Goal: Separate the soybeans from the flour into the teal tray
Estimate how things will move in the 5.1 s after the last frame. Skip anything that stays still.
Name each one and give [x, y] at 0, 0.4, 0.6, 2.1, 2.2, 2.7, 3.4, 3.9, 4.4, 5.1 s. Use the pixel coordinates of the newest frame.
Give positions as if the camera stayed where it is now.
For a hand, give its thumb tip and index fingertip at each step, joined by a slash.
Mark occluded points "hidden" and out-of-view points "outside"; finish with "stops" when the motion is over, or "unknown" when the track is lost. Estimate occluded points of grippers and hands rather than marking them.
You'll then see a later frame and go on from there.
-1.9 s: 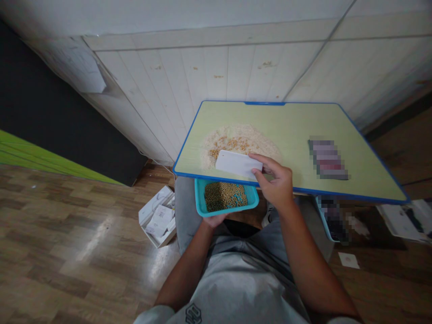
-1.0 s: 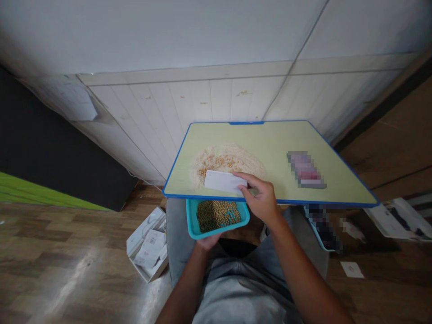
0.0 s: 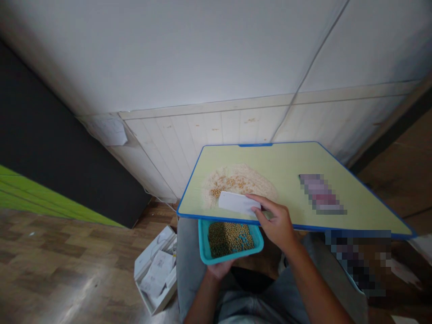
white rectangular scraper card: [239, 203] [238, 204] [239, 202] [246, 192] [245, 193] [241, 199] [238, 207] [237, 208] [233, 208] [236, 206]
right hand: [254, 206]/[245, 197] [252, 206]/[244, 197] [253, 205]/[245, 195] [259, 198]/[254, 187] [258, 199]/[252, 187] [255, 203]/[248, 193] [253, 210]/[244, 200] [251, 210]/[243, 200] [248, 210]/[238, 201] [251, 209]/[241, 199]

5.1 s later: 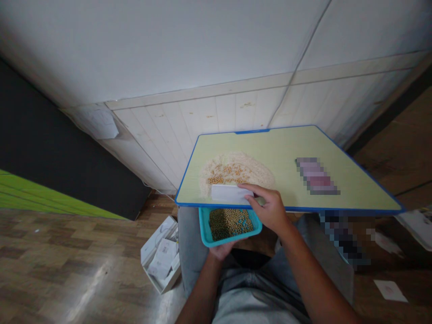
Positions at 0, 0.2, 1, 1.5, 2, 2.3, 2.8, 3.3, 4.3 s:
white rectangular scraper card: [232, 193] [237, 188] [247, 176] [253, 173] [249, 175] [247, 177] [243, 182] [236, 189] [232, 195]
right hand: [247, 195]/[237, 186] [251, 191]/[242, 181] [261, 180]/[256, 168] [264, 180]/[262, 167] [262, 182]/[258, 169] [260, 183]/[255, 170] [257, 186]/[250, 174] [250, 191]/[241, 182] [247, 196]/[236, 189]

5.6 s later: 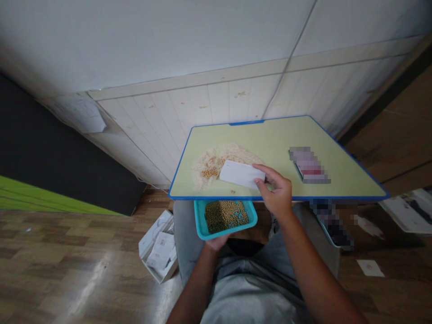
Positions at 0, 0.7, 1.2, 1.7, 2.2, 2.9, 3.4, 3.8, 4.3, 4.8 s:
white rectangular scraper card: [242, 175] [236, 183] [234, 187] [240, 174] [243, 169] [244, 168] [248, 163] [245, 166] [242, 168] [232, 177]
right hand: [256, 179]/[250, 168] [250, 186]/[241, 176] [248, 188]/[239, 178] [253, 180]/[246, 166] [255, 175]/[248, 161] [256, 175]/[250, 161] [260, 171]/[256, 156] [257, 172]/[251, 158] [254, 174]/[248, 161] [246, 180]/[237, 169]

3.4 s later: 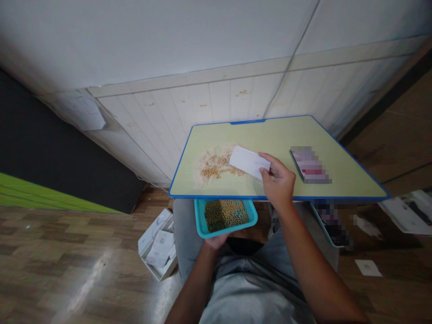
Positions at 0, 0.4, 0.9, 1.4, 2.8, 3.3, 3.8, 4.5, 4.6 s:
white rectangular scraper card: [249, 162] [246, 165] [242, 167] [233, 176] [228, 179] [235, 169] [229, 175] [234, 170] [234, 170]
right hand: [261, 170]/[257, 155] [258, 171]/[252, 157] [255, 173]/[249, 160] [246, 179]/[238, 168] [242, 182]/[233, 171] [249, 175]/[241, 162] [243, 178]/[234, 165] [246, 176]/[238, 162] [247, 175]/[239, 162]

